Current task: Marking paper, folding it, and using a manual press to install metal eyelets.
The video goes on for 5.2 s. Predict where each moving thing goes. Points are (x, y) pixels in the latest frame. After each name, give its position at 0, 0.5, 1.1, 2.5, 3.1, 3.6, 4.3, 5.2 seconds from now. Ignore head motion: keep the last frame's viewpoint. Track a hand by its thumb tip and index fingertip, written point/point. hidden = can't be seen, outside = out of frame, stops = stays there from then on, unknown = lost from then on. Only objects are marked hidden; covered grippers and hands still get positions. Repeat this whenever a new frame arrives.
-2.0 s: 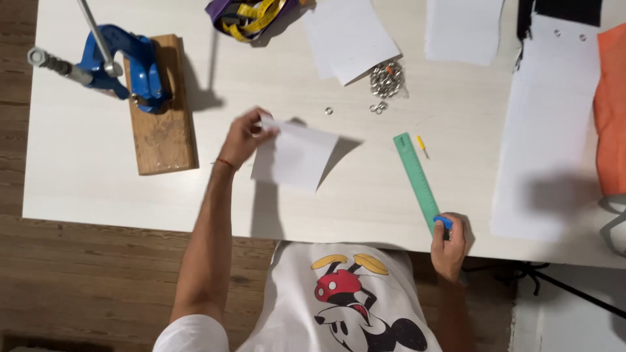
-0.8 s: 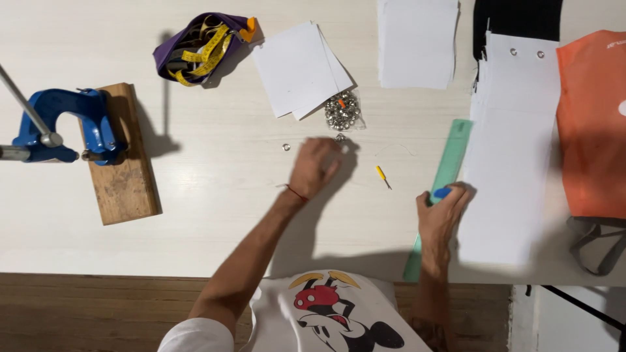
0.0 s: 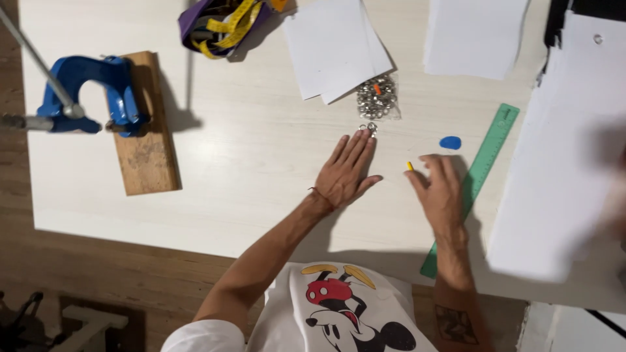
white square sheet: (327, 47) (327, 47) (327, 43) (282, 188) (272, 190) stops
yellow seam ripper: (411, 168) (414, 172) (411, 167) (275, 206) (267, 216) stops
left hand: (385, 181)/(375, 139) (380, 145)/(381, 130) (322, 86)/(329, 77) (261, 218)/(254, 211) (251, 217)/(247, 215) (251, 215)/(248, 216) (251, 215)/(248, 215) (255, 216)/(243, 199)
right hand: (403, 175)/(419, 159) (404, 176)/(416, 162) (411, 172)/(416, 166) (265, 211)/(266, 208) (260, 218)/(259, 213) (260, 217)/(258, 214) (260, 218)/(258, 215) (262, 213)/(259, 213)

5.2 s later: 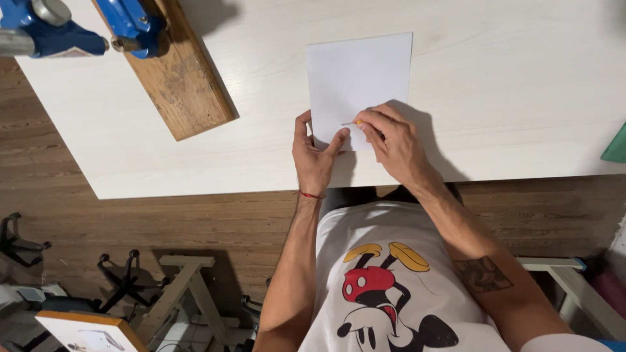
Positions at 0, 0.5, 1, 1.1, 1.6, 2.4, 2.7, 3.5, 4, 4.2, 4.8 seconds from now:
yellow seam ripper: (357, 123) (354, 124) (361, 129) (363, 134) (359, 142) (359, 140) (363, 137) (359, 115) (361, 112) (374, 104) (404, 123)
left hand: (345, 128)/(321, 110) (346, 125)/(320, 106) (346, 127)/(324, 112) (344, 126)/(328, 115) (343, 130)/(332, 120) (345, 129)/(336, 120) (342, 125)/(335, 117) (333, 126)/(337, 123) (333, 125)/(337, 121) (347, 129)/(338, 120) (364, 130)/(357, 137)
right hand: (361, 120)/(355, 121) (355, 122)/(352, 122) (353, 126)/(353, 125) (351, 130)/(351, 130) (350, 138)/(354, 137) (347, 132)/(352, 133) (351, 136)/(352, 131) (355, 119)/(349, 117) (358, 117)/(353, 114) (366, 112)/(363, 107) (391, 123)/(393, 115)

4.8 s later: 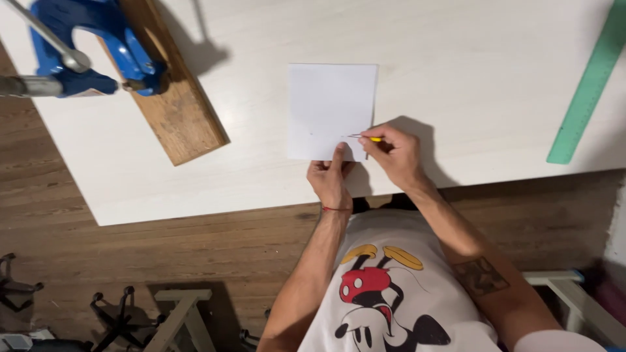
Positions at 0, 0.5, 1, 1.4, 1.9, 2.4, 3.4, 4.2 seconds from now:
yellow seam ripper: (371, 138) (367, 141) (368, 142) (369, 143) (364, 143) (361, 142) (357, 149) (354, 149)
right hand: (359, 138)/(361, 132) (358, 139)/(359, 134) (359, 142)/(358, 136) (359, 141)/(356, 139) (357, 140)/(354, 137) (354, 140)/(351, 137) (349, 151)/(354, 150) (349, 147)/(355, 149)

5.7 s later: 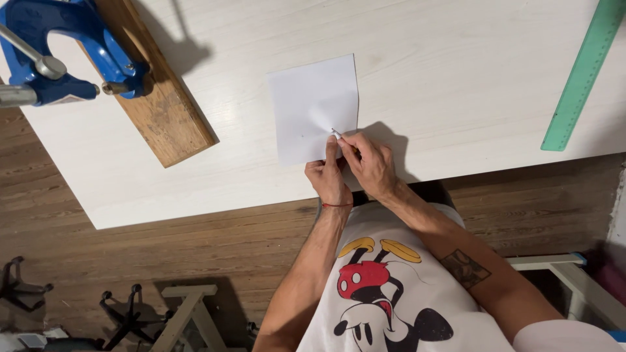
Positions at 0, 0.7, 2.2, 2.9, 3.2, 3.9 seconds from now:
yellow seam ripper: (346, 143) (346, 143) (355, 118) (348, 119) (345, 120) (343, 115)
left hand: (335, 138)/(339, 154) (329, 128)/(330, 133) stops
right hand: (337, 143)/(342, 142) (336, 144)/(341, 140) (353, 123)/(350, 116) (343, 120)/(341, 120) (340, 123)/(337, 119) (339, 121)/(336, 122)

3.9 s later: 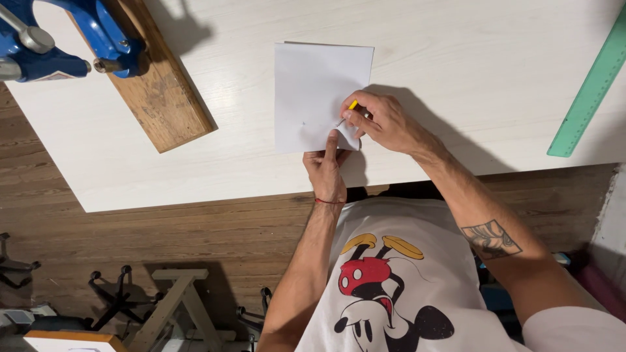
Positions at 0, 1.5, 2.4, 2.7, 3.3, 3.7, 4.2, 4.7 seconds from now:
white square sheet: (321, 97) (322, 98) (322, 97) (328, 96) (333, 102) (341, 93) (346, 97) (354, 97)
yellow seam ripper: (350, 109) (354, 103) (358, 99) (353, 92) (461, 81) (467, 78) stops
left hand: (336, 128)/(332, 123) (335, 133)/(331, 129) (335, 134)/(331, 134) (338, 131)/(332, 130) (305, 145)/(287, 139) (318, 137)/(300, 117) (321, 130)/(313, 129) (326, 138)/(322, 136)
right hand: (346, 114)/(343, 116) (351, 110)/(347, 113) (354, 104)/(349, 106) (347, 97)/(342, 96) (448, 79)/(458, 77) (329, 147)/(323, 137) (333, 147)/(325, 136) (341, 144)/(332, 141)

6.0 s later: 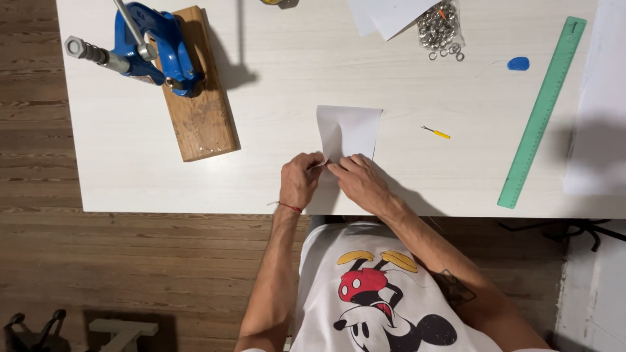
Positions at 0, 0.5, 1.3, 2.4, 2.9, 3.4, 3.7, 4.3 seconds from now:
white square sheet: (347, 135) (346, 146) (336, 164) (325, 157) (315, 159) (315, 160) (322, 158) (339, 150)
left hand: (321, 167)/(323, 160) (321, 150)/(318, 140) (320, 136)/(321, 135) (319, 166)/(307, 162) (317, 177)/(314, 186) (311, 183)/(310, 183) (310, 180)/(308, 174) (313, 181)/(326, 169)
right hand: (338, 175)/(330, 170) (333, 174)/(328, 142) (342, 173)/(331, 141) (348, 174)/(344, 162) (330, 192)/(321, 179) (326, 191)/(320, 183) (322, 204)/(319, 185) (333, 198)/(339, 197)

